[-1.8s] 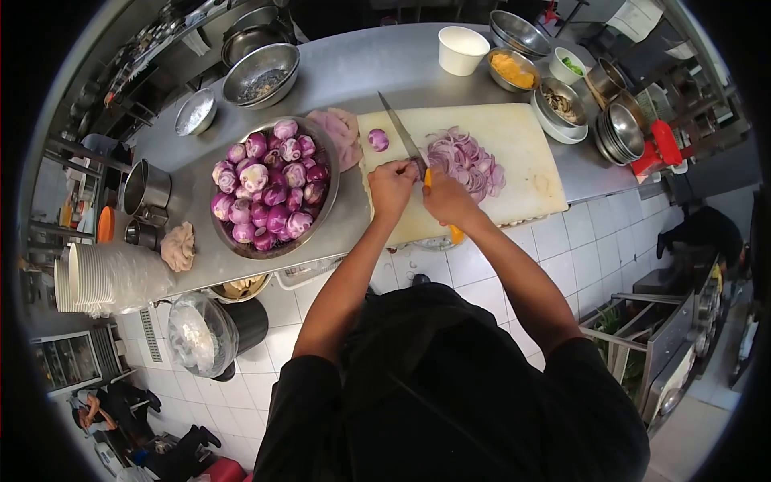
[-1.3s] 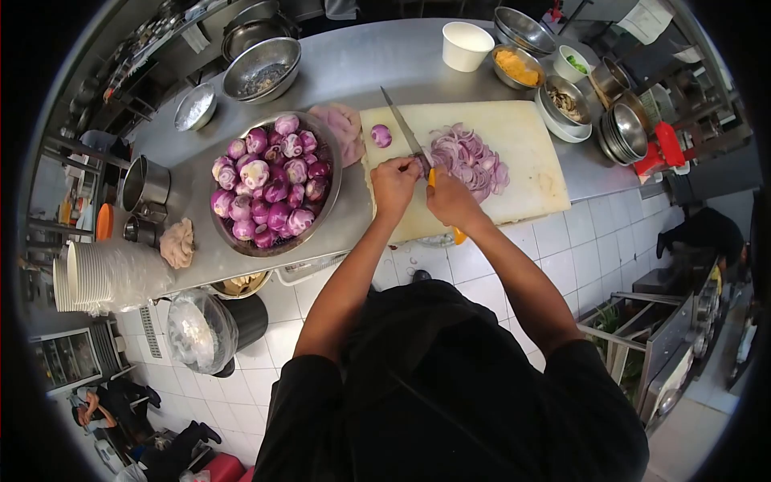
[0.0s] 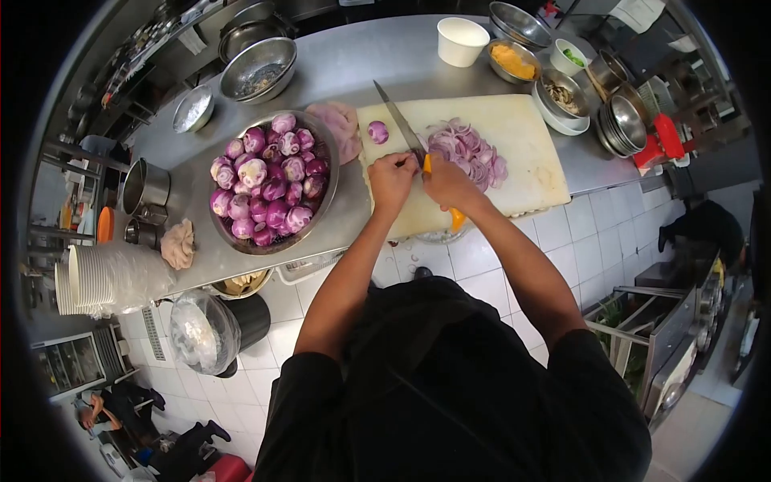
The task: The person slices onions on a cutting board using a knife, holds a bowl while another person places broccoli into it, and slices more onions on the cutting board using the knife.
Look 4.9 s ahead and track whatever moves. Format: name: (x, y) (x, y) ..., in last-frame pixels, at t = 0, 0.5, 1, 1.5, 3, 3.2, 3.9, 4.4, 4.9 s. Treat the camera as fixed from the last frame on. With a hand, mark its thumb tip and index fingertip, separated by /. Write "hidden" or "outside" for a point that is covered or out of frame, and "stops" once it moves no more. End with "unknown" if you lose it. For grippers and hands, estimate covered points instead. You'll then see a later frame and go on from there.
orange-handled chef's knife: (419, 153) (427, 166) (422, 153) (428, 171) (410, 147) (415, 154) (414, 154) stops
peeled red onion half: (377, 133) (377, 133) (377, 133) (381, 135) (398, 153) stops
left hand: (412, 153)/(410, 151) (410, 153)/(409, 153) (414, 153)/(412, 151) (384, 128)/(381, 120) (394, 148)/(392, 143) stops
right hand: (427, 170)/(434, 163) (437, 185)/(442, 179) (429, 171)/(436, 164) (434, 187)/(443, 180) (417, 165)/(425, 158) (418, 168)/(427, 162) (416, 170)/(423, 163) stops

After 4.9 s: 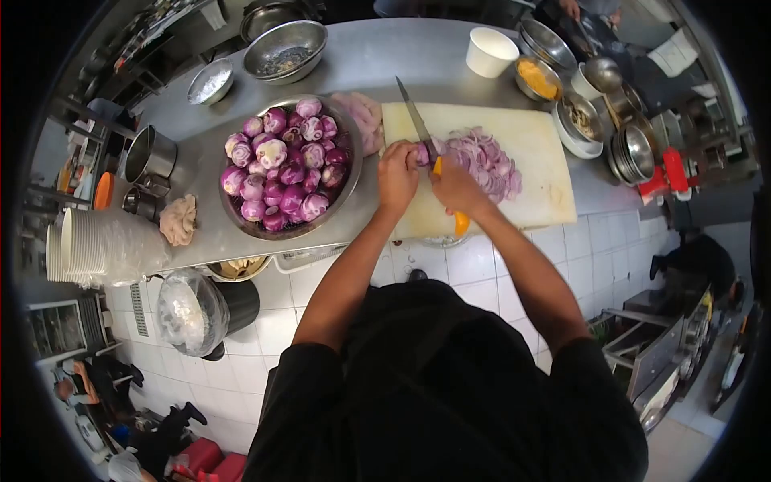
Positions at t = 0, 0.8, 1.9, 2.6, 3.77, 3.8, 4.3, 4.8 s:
orange-handled chef's knife: (432, 154) (438, 156) (444, 163) (434, 155) (443, 169) stops
right hand: (435, 176)/(443, 170) (442, 166)/(448, 164) (448, 176)/(456, 172) (440, 174)/(446, 167) (448, 187)/(455, 180) (445, 186)/(452, 180) (451, 185)/(456, 179) (455, 186)/(456, 177)

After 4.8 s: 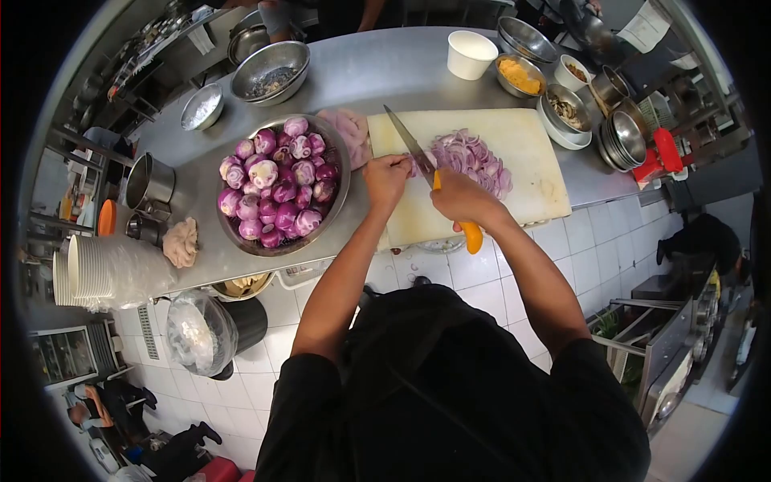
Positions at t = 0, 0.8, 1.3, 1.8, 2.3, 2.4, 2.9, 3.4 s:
orange-handled chef's knife: (430, 175) (429, 174) (421, 171) (426, 163) (431, 182) (446, 178) (444, 163) (448, 175)
left hand: (406, 156)/(406, 155) (407, 156)/(407, 156) (405, 158)/(407, 158) (413, 157)/(412, 156) (406, 204)/(399, 195) (408, 219)/(402, 211) (443, 176)/(435, 165) (473, 156)/(470, 144)
right hand: (442, 190)/(443, 182) (435, 187)/(442, 183) (429, 190)/(435, 183) (429, 177)/(437, 173) (435, 199)/(440, 193) (446, 195)/(451, 190) (458, 204)/(468, 184) (452, 216)/(469, 202)

